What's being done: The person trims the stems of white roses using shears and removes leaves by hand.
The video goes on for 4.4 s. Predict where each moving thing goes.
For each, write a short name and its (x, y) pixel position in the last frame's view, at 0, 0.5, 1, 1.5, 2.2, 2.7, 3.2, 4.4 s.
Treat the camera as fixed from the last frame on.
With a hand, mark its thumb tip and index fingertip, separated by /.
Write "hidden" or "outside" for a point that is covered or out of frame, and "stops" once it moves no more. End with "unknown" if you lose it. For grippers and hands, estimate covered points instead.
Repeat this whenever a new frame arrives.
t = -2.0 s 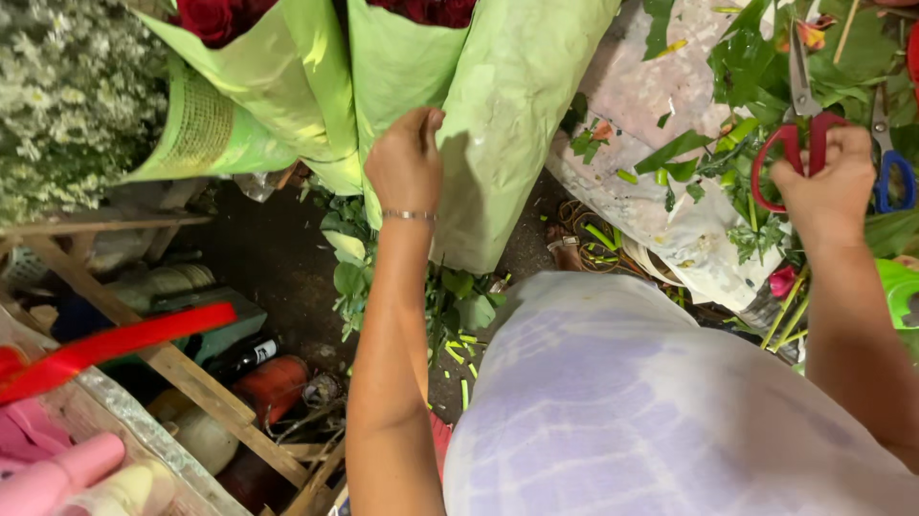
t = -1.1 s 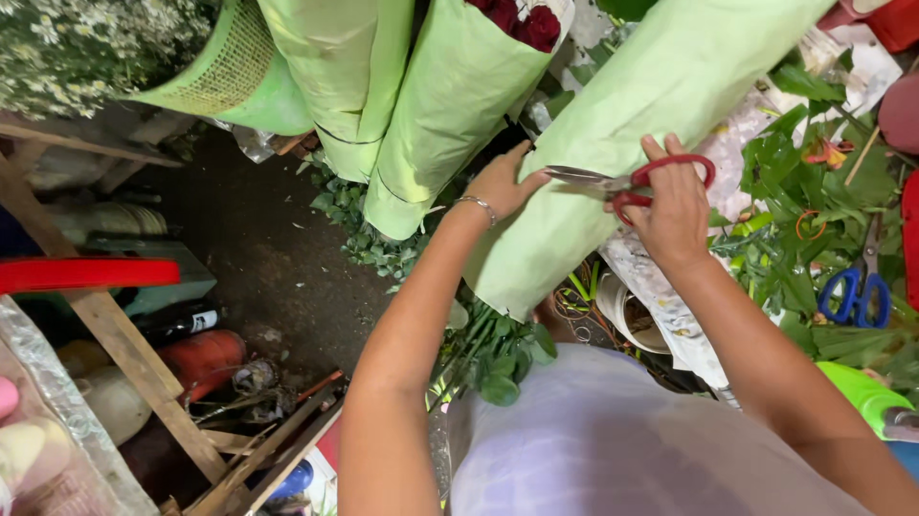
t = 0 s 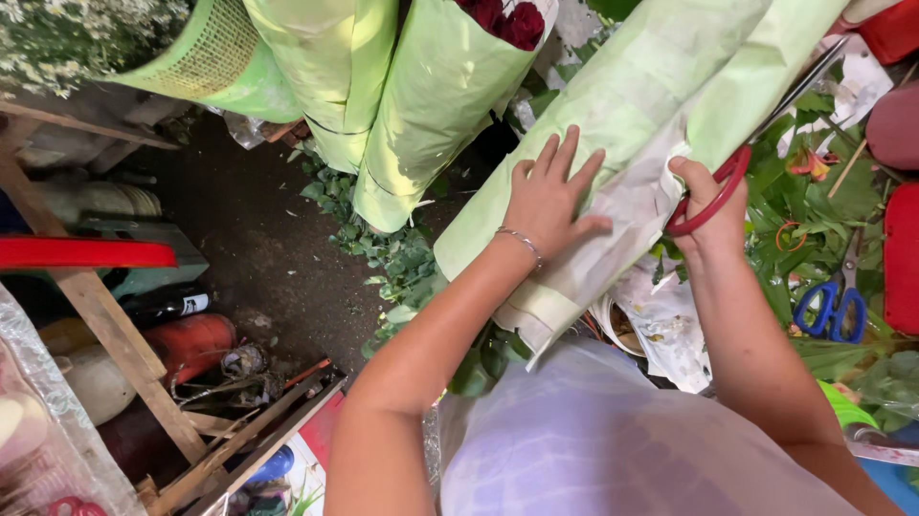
red-handled scissors: (744, 151) (813, 158) (809, 259) (892, 253) (881, 309) (673, 250) (686, 260) (548, 278)
green wrapping sheet printed 58: (668, 151) (689, 167) (699, 205) (710, 218) (742, 249) (718, 290) stops
green wrapping sheet with pale printed lining: (617, 93) (599, 120) (579, 121) (549, 136) (566, 147) (598, 109) (440, 69) (452, 123)
leafy bunch of white roses: (582, 151) (562, 160) (545, 162) (498, 196) (538, 243) (585, 246) (585, 246) (536, 212)
left hand: (612, 225)/(600, 152) (547, 175)/(545, 100) (512, 144)/(538, 76) (544, 176)/(544, 79) (587, 221)/(580, 116) (588, 194)/(569, 153) (402, 55)/(336, 18) (497, 203)/(487, 190)
right hand: (674, 160)/(690, 132) (724, 162)/(751, 129) (750, 249)/(782, 258) (845, 235)/(904, 226) outside/(910, 310) (641, 242)/(658, 241) (669, 234)/(656, 255) (561, 237)/(529, 286)

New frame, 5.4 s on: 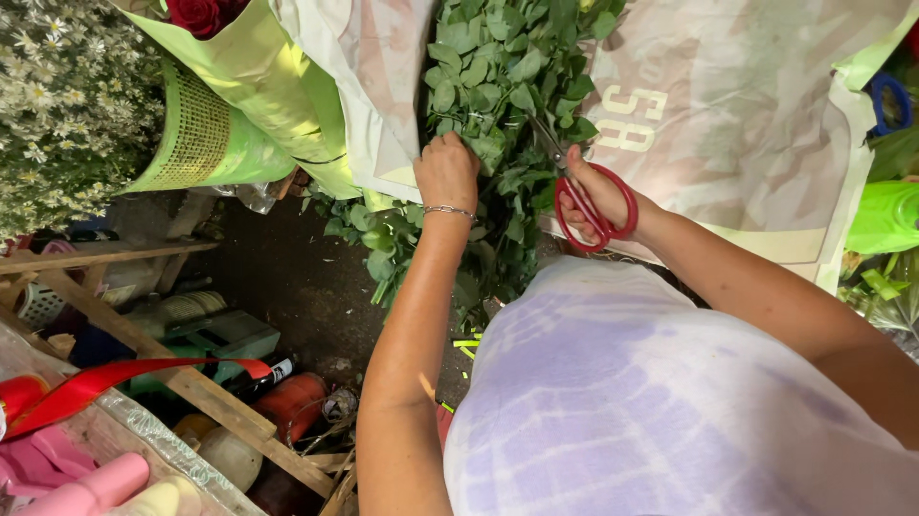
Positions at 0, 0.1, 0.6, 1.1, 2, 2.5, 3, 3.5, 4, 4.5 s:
red-handled scissors: (579, 186) (583, 184) (877, 79) (899, 63) outside outside hidden hidden hidden hidden
blue-handled scissors: (889, 105) (889, 105) hidden hidden (889, 133) (799, 148) (689, 167) (550, 190) (572, 185) (610, 209)
leafy bunch of white roses: (503, 122) (505, 121) (520, 105) (525, 104) (518, 119) (509, 124) (512, 132) (508, 133) (511, 130) (526, 131)
left hand: (454, 149)/(455, 149) (458, 151)/(457, 149) (469, 147)/(458, 141) (457, 138)/(457, 142) (477, 147)/(469, 137) (472, 150)/(463, 140) (478, 149)/(472, 146) (476, 148)/(472, 146) (488, 151)/(470, 137) (468, 143)/(458, 119)
right hand: (579, 146)/(569, 208) (575, 152)/(565, 212) (882, 97)/(877, 64) outside (870, 131)/(894, 140) (849, 104)/(873, 113) unknown

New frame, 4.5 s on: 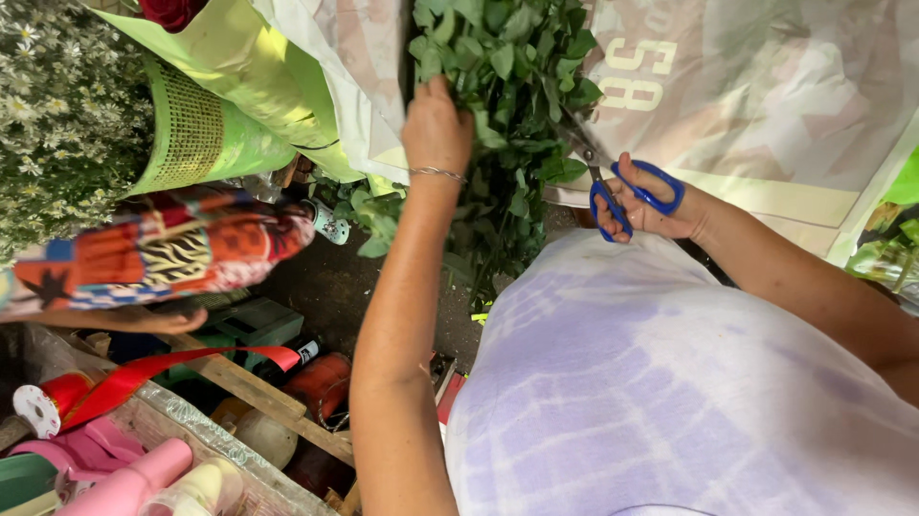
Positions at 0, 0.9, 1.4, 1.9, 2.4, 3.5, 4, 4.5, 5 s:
blue-handled scissors: (607, 175) (582, 180) (605, 197) (549, 158) (591, 157) (560, 154) (551, 143) (583, 133) (504, 134)
leafy bunch of white roses: (503, 100) (500, 120) (484, 123) (485, 131) (497, 128) (495, 131) (508, 113) (467, 138) (450, 144)
left hand: (457, 114)/(445, 90) (416, 94)/(405, 64) (387, 93)/(391, 59) (471, 121)/(392, 90) (486, 124)/(401, 89) (463, 114)/(404, 91) (458, 108)/(431, 72) (393, 91)/(359, 46) (394, 95)/(368, 46)
right hand: (622, 158)/(604, 211) (585, 155)/(576, 210) (611, 191)/(601, 227) (558, 128)/(541, 198) (595, 132)/(582, 193) (561, 123)/(551, 183) (544, 104)/(546, 174) (595, 104)/(579, 171) (506, 101)/(500, 168)

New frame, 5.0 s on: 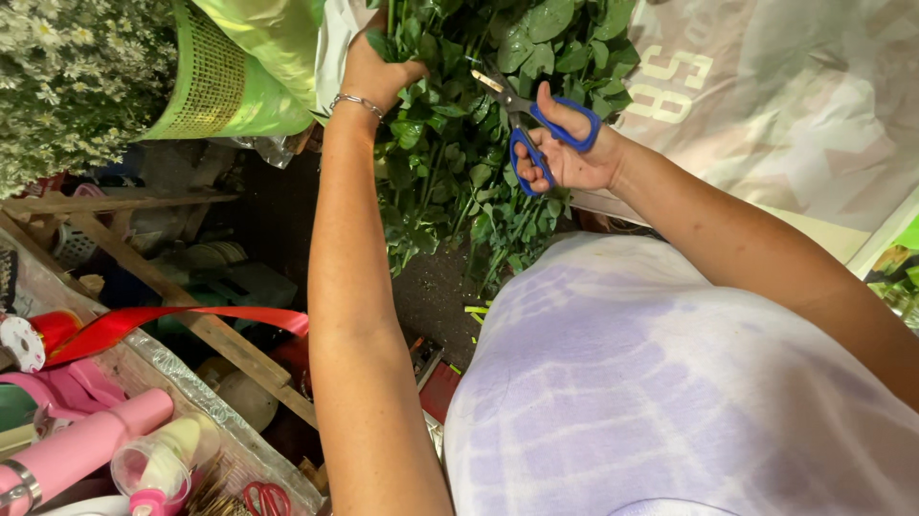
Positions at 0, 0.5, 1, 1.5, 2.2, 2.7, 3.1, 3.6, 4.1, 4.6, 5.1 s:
blue-handled scissors: (534, 119) (559, 119) (712, 112) (727, 109) (699, 94) outside outside (697, 29) (698, 160) (700, 138) (707, 148)
leafy bunch of white roses: (488, 115) (499, 110) (509, 64) (534, 93) stops
single long-stemmed white rose: hidden hidden hidden (441, 48) (477, 62) (570, 38) outside outside outside outside outside
left hand: (426, 66)/(408, 12) (446, 90)/(411, 36) (456, 57)/(401, 20) (437, 48)/(440, 40) (473, 104)/(469, 89) (516, 56)/(518, 50) (482, 12)/outside outside outside outside outside
right hand: (542, 86)/(525, 155) (568, 91)/(556, 143) (699, 100)/(688, 133) (703, 100)/(705, 126) (649, 114)/(666, 115) (570, 55)/(586, 15) outside (627, 72)/outside (680, 160)/(678, 155) (674, 158)/(714, 157) (670, 196)/(705, 147)

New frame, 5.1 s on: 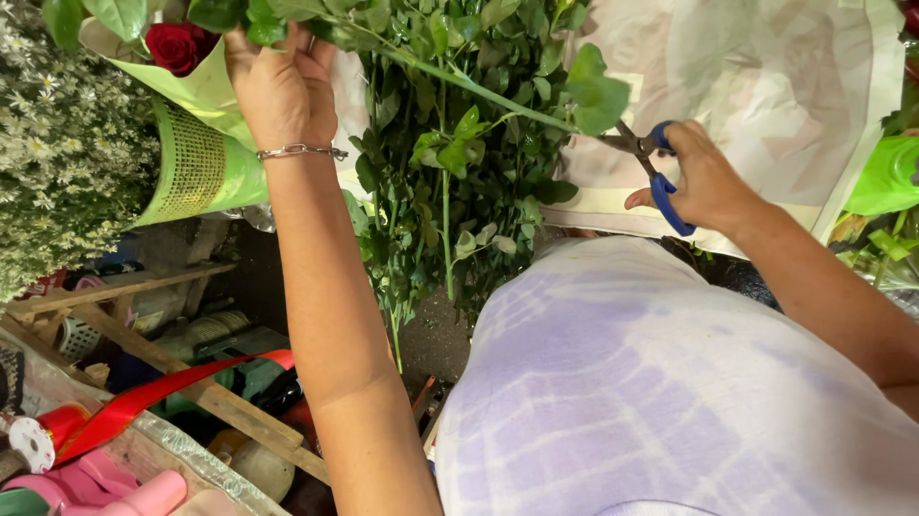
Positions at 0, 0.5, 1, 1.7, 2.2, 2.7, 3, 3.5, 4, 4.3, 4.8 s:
blue-handled scissors: (649, 158) (632, 192) (626, 193) (597, 174) (600, 176) (662, 169) (667, 172) (641, 206) (651, 194) (709, 210) (727, 144)
single long-stemmed white rose: (373, 43) (398, 49) (437, 53) (466, 60) (478, 74) (516, 86) (492, 85) (507, 89) (504, 53) (516, 58) (503, 19)
left hand: (300, 27)/(250, 2) (327, 57)/outside (375, 70)/(352, 10) (448, 48)/(436, 23) (469, 60)/(465, 47) (518, 107)/(487, 61) (462, 77)/(442, 46) (492, 82)/(480, 48) (576, 153)/(583, 121) (504, 115)/(464, 47) outside
right hand: (625, 206)/(648, 157) (619, 237)/(642, 206) (606, 220)/(628, 206) (575, 217)/(612, 187) (578, 207)/(630, 192) (626, 183)/(636, 167) (637, 211)/(660, 172) (627, 221)/(638, 222) (630, 193)/(644, 165) (677, 215)/(687, 199) (692, 157)/(704, 139)

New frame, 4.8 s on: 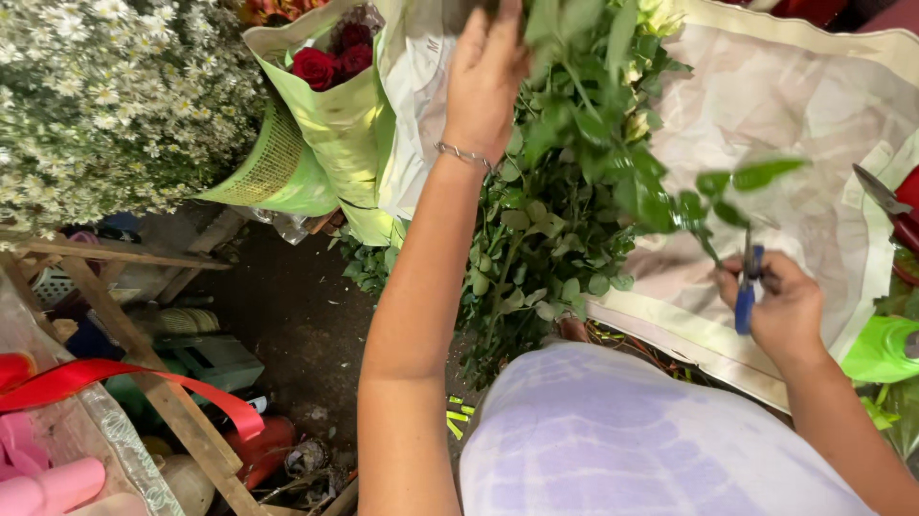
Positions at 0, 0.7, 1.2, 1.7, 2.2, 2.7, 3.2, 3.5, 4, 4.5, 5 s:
blue-handled scissors: (748, 275) (668, 274) (703, 171) (723, 105) (674, 125) (723, 107) (723, 130) (742, 127) (697, 139) (655, 145) (723, 184)
single long-stemmed white rose: (603, 126) (514, 156) (590, 169) (563, 174) (575, 178) (570, 207) (592, 200) (569, 183) (579, 179) (582, 171) (544, 167)
left hand: (517, 17)/(527, 3) (478, 120)/(492, 124) (599, 176)/(610, 164) (552, 165)/(572, 163) (558, 170)/(577, 174) (555, 200)/(576, 204) (582, 199)/(596, 204) (571, 173)/(568, 164) (583, 170)/(582, 156) (596, 160)/(595, 161) (444, 46)/(440, 37)
right hand: (716, 278)/(729, 266) (656, 285)/(668, 269) (626, 174)/(679, 158) (634, 133)/(670, 107) (595, 156)/(640, 129) (644, 138)/(662, 110) (630, 154)/(670, 139) (654, 144)/(707, 123) (613, 146)/(661, 132) (597, 149)/(650, 127) (662, 214)/(705, 179)

